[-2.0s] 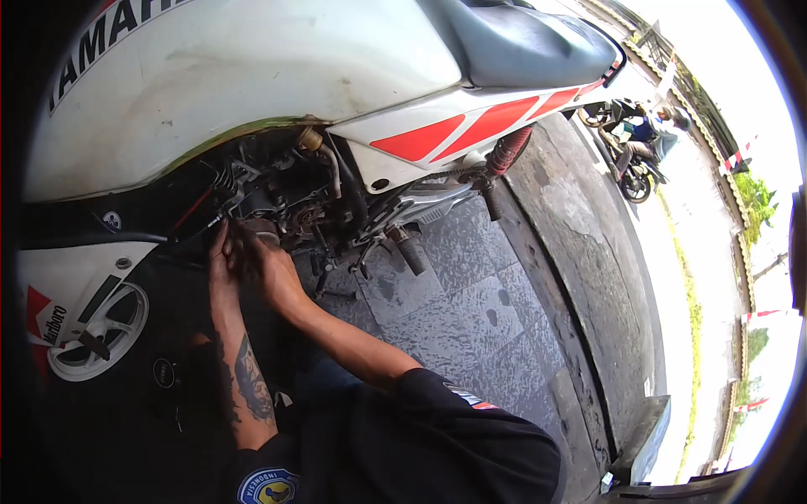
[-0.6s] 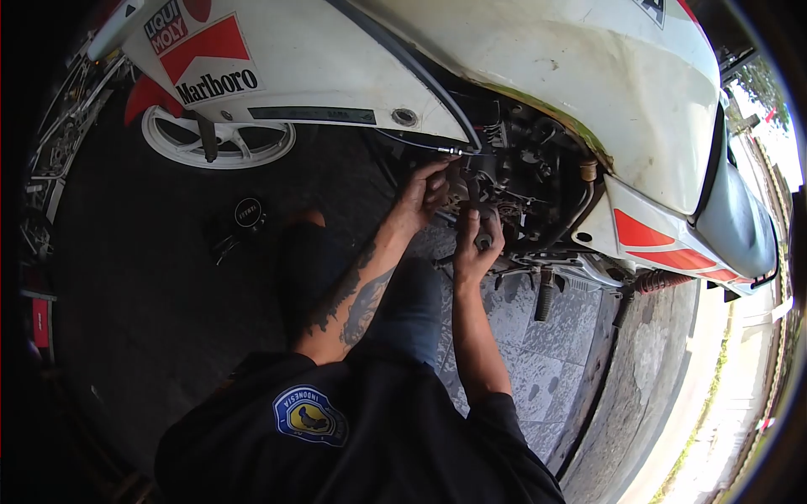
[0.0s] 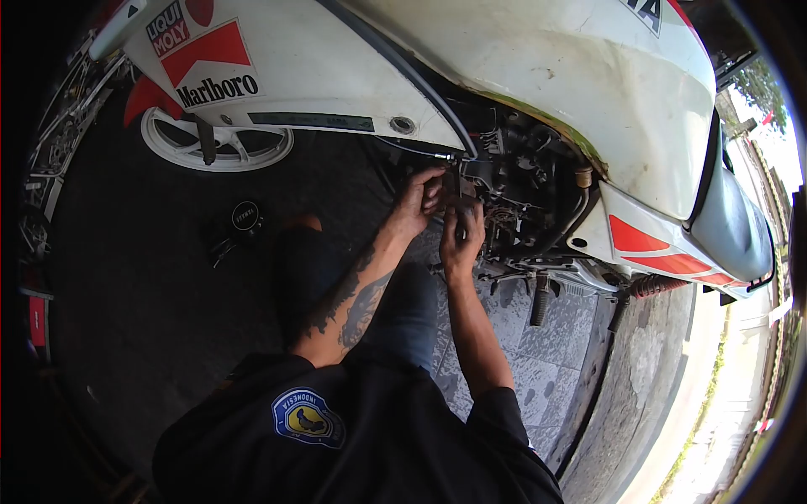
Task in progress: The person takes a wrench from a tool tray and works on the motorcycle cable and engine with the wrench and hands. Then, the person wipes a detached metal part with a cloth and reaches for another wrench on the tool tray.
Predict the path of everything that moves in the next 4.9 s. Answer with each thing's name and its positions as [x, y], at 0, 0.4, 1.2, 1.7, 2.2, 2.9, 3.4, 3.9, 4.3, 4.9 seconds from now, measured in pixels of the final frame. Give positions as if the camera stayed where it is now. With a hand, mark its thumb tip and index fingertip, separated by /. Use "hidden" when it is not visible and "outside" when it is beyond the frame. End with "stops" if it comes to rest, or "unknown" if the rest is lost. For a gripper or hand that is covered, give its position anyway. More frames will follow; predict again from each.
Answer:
open-end metal wrench: [458, 202] [473, 203] [492, 170] [489, 184] [504, 185] [499, 195] [509, 189] [525, 207] [470, 209] [455, 205]
left hand: [441, 168]/[445, 173] [442, 167]/[447, 169] [440, 166]/[449, 169] [442, 166]/[444, 173] [445, 165]/[434, 176] [453, 168]/[445, 176] [457, 169]/[457, 173] [451, 166]/[455, 165] [442, 164]/[453, 164] [450, 170]/[455, 174]
right hand: [455, 208]/[453, 201] [467, 195]/[463, 188] [480, 157]/[485, 150] [472, 173]/[471, 161] [491, 170]/[485, 167] [485, 181]/[475, 181] [502, 173]/[487, 173] [516, 201]/[500, 194] [466, 206]/[465, 199] [445, 206]/[452, 191]

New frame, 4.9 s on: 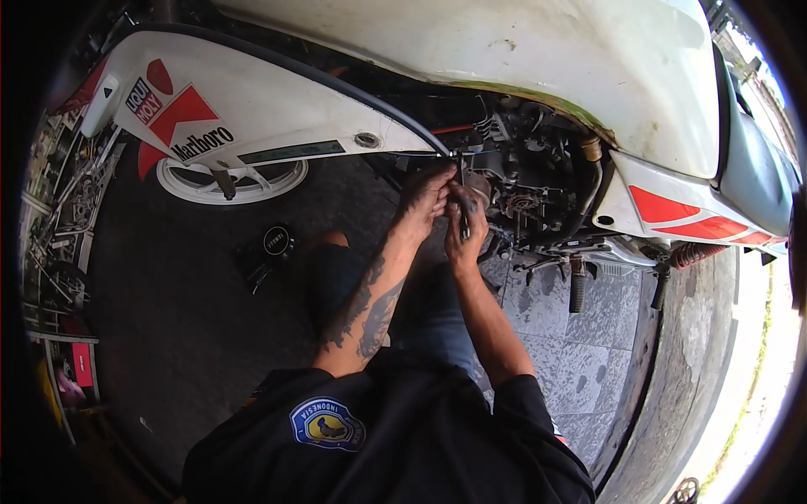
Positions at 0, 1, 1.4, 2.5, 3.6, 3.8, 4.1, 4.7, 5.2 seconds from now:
open-end metal wrench: [463, 202] [486, 178] [503, 167] [455, 194] [494, 166] [471, 195] [459, 196] [490, 192] [489, 175]
left hand: [450, 166]/[457, 169] [453, 163]/[446, 173] [451, 159]/[453, 171] [424, 155]/[424, 168] [369, 139]/[372, 133] [370, 139]/[375, 135] [368, 139]/[374, 135] [435, 170]/[438, 176] [434, 153]/[438, 155]
right hand: [453, 204]/[456, 188] [475, 181]/[476, 164] [497, 148]/[492, 156] [447, 199]/[447, 190] [465, 155]/[472, 160] [463, 187]/[461, 188] [454, 202]/[450, 197] [474, 174]/[473, 179] [465, 163]/[463, 167]

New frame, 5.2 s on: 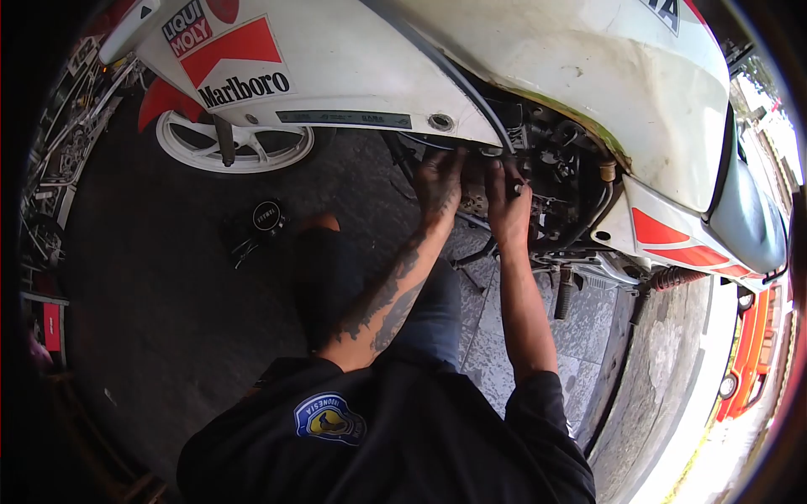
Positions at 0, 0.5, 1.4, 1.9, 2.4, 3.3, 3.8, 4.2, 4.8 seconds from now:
open-end metal wrench: [514, 179] [503, 204] [501, 191] [486, 205] [476, 193] [502, 169] [516, 164] [507, 181] [496, 198]
left hand: [462, 150]/[465, 153] [465, 150]/[467, 159] [461, 150]/[464, 153] [463, 151]/[464, 161] [465, 150]/[465, 158] [463, 151]/[467, 152] [462, 162]/[470, 160] [461, 171]/[470, 165] [464, 168]/[470, 175]
right hand: [496, 164]/[490, 167] [495, 185]/[491, 182] [491, 169]/[488, 174] [483, 188]/[476, 180] [470, 192]/[470, 189] [485, 161]/[486, 158] [490, 162]/[487, 151] [489, 162]/[482, 171] [489, 172]/[480, 178]

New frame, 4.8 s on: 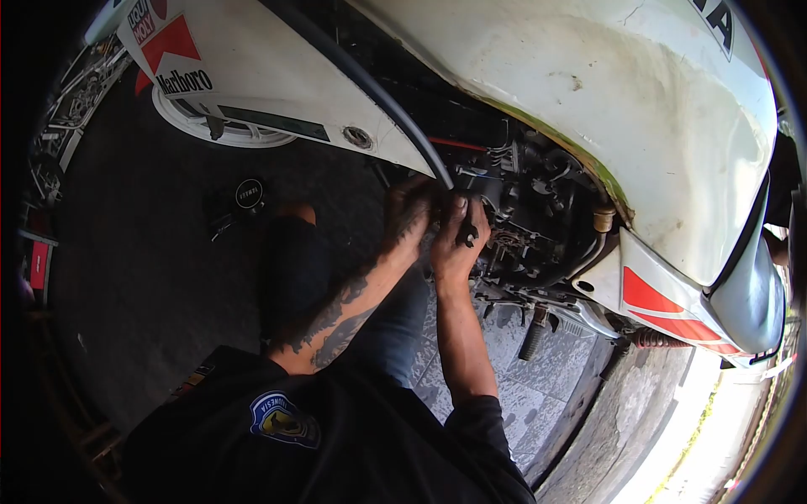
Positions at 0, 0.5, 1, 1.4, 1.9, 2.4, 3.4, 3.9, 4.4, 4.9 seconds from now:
open-end metal wrench: [467, 227] [460, 230] [456, 291] [454, 359] [441, 365] [444, 367] [441, 391] [427, 390] [416, 380] outside
left hand: [438, 186]/[443, 195] [436, 186]/[443, 178] [362, 137]/[365, 135] [310, 165]/[357, 206] unknown
right hand: [463, 196]/[453, 201] [458, 201]/[449, 202] [451, 265]/[440, 263] [453, 345]/[438, 343] [436, 347]/[422, 353] [442, 347]/[426, 356] [441, 371]/[425, 376] [425, 370]/[408, 376] [427, 371]/[404, 379] outside

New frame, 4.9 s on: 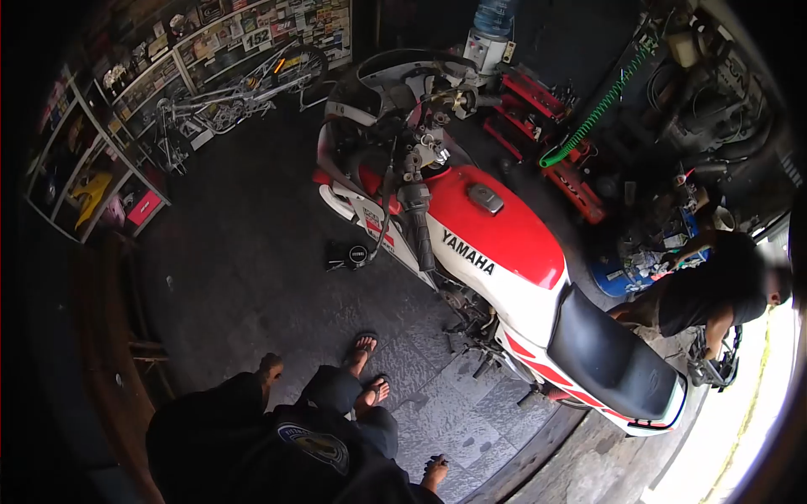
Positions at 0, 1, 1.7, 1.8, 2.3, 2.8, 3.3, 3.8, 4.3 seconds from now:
open-end metal wrench: [438, 460] [374, 406] [220, 314] [215, 306] [240, 256] [231, 205] [223, 164] [289, 105] [368, 78]
left hand: [282, 349]/[281, 365] [357, 375]/[371, 391] [211, 295]/[211, 309] [206, 285]/[206, 300] [234, 233]/[228, 246] [221, 205]/[221, 215] [218, 162]/[217, 169] [288, 102]/[284, 106] [366, 74]/[360, 78]
right hand: [445, 452]/[433, 456] [412, 423]/[385, 408] [235, 323]/[235, 333] [228, 318]/[235, 323] [258, 262]/[255, 277] [328, 327]/[318, 344] [291, 213]/[286, 226] [311, 150]/[310, 158] [375, 102]/[372, 106]

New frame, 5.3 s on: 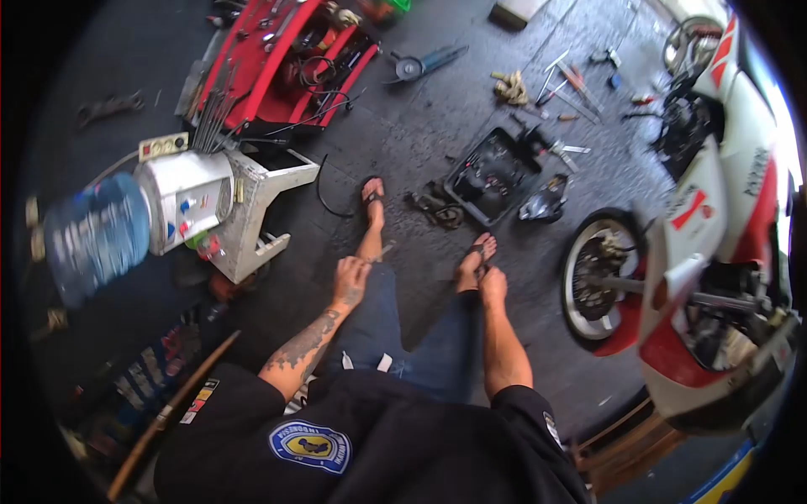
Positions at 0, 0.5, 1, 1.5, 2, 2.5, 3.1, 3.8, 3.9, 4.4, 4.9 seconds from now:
open-end metal wrench: [376, 256] [369, 238] [367, 235] [364, 234] [364, 231] [368, 238] [385, 248] [278, 313] hidden hidden hidden
curved metal kick-start lever: [422, 207] [422, 207] [424, 207] [423, 147] [448, 121] [447, 130] stops
dirty brown rag: [440, 207] [440, 207] [440, 207] [440, 207] [440, 207] [442, 214] [411, 260] [462, 270] [402, 267] [470, 303] [307, 425]
left hand: [370, 265]/[367, 264] [360, 241]/[357, 240] [357, 237]/[352, 240] [358, 235]/[350, 239] [360, 230]/[351, 236] [363, 239]/[355, 242] [376, 255]/[372, 253] [259, 310]/[281, 314] [332, 299]/[333, 282] [318, 387]/[324, 316] [212, 433]/[265, 430]
right hand: [481, 267]/[485, 267] [439, 212]/[444, 203] [433, 221]/[437, 221] [425, 162]/[425, 169] [445, 146]/[448, 145] [440, 219]/[443, 211] [423, 264]/[424, 259] [541, 268]/[551, 226] [446, 250]/[430, 208] [497, 359]/[481, 310] [351, 447]/[354, 414]

